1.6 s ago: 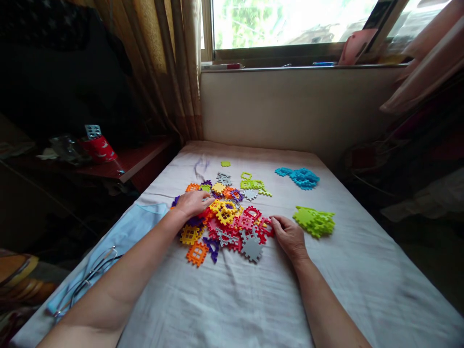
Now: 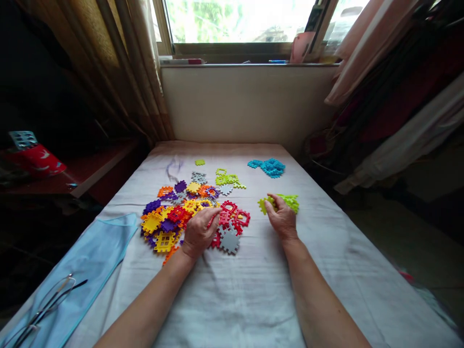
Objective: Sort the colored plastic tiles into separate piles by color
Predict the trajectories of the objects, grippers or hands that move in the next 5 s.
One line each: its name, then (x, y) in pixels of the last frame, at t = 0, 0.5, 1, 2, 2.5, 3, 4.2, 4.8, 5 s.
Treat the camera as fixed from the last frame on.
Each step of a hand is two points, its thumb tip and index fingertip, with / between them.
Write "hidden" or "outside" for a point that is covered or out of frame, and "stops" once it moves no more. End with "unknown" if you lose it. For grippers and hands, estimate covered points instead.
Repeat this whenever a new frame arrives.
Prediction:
pile of lime green tiles: (288, 203) (281, 203) (271, 184) (267, 182) stops
small lime green tile: (239, 186) (239, 186) (239, 186) (240, 187) (279, 187) (286, 189) hidden hidden hidden
lime green frame tile: (232, 179) (232, 179) (232, 179) (232, 179) (232, 179) (232, 179) (252, 177) hidden hidden
left hand: (218, 216)/(223, 211) (204, 224)/(212, 219) (195, 210)/(200, 205) (197, 204)/(201, 202) stops
right hand: (265, 202)/(265, 197) (269, 206)/(285, 195) (264, 189)/(276, 179) (247, 189)/(246, 189) (277, 184)/(278, 184) (284, 187)/(284, 184) (251, 184)/(250, 183) (249, 185)/(246, 185) (234, 183)/(232, 180)

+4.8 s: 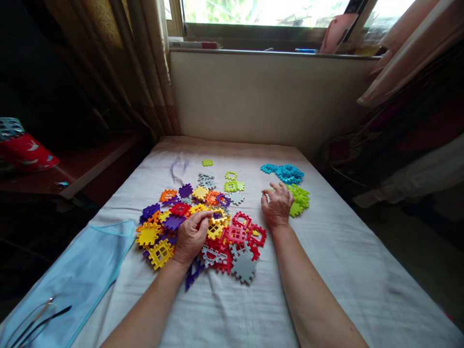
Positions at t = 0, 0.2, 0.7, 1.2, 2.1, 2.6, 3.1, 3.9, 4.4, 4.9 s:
lime green frame tile: (231, 176) (231, 176) (232, 177) (253, 189) (278, 195) (280, 198) hidden hidden hidden hidden
solid lime green tile: (231, 186) (231, 186) (229, 186) (248, 197) (246, 208) (246, 208) (246, 208) (246, 208) (257, 205) (284, 205)
right hand: (264, 195)/(261, 194) (247, 191)/(244, 186) (231, 181)/(234, 181) (255, 192)/(255, 193) (284, 195)/(281, 195) (288, 198)/(285, 197) (262, 199)/(261, 197) (246, 214)/(248, 203) (262, 203)/(260, 201) (288, 201)/(287, 201)

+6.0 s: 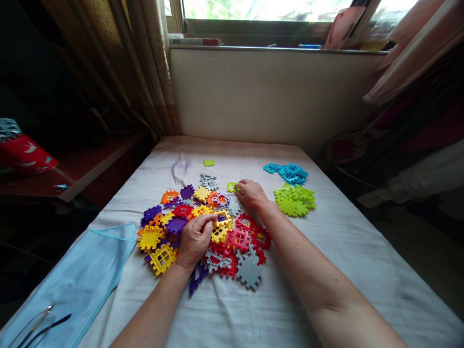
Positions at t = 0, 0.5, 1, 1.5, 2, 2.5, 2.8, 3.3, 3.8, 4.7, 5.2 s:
pile of lime green tiles: (295, 199) (295, 199) (295, 199) (295, 199) (295, 199) (295, 199) (295, 199) (290, 199) (256, 182) (248, 175) (242, 167)
lime green window tile: (233, 188) (273, 192) hidden hidden hidden hidden hidden hidden hidden hidden hidden
solid lime green tile: (210, 162) (210, 162) (210, 162) (210, 162) (206, 165) (255, 172) (294, 192) hidden hidden hidden hidden
right hand: (237, 192)/(235, 189) (281, 188)/(278, 186) (307, 191)/(305, 188) (223, 175)/(220, 167) (203, 167)/(203, 164) (251, 176)/(252, 168) (291, 193)/(292, 186) (297, 188)/(300, 186) (259, 175)/(264, 173) (253, 178)/(262, 171) (238, 176)/(251, 164)

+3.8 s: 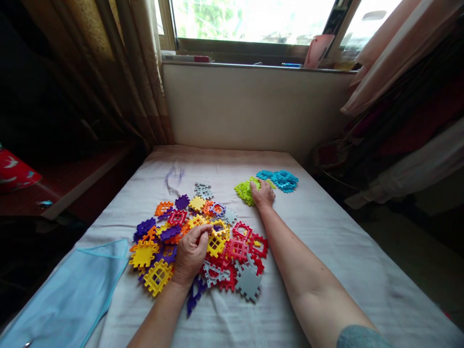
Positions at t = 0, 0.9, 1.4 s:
pile of lime green tiles: (251, 190) (242, 184) (236, 176)
right hand: (253, 183)/(257, 181) (247, 186)/(255, 179) (233, 184)/(245, 172)

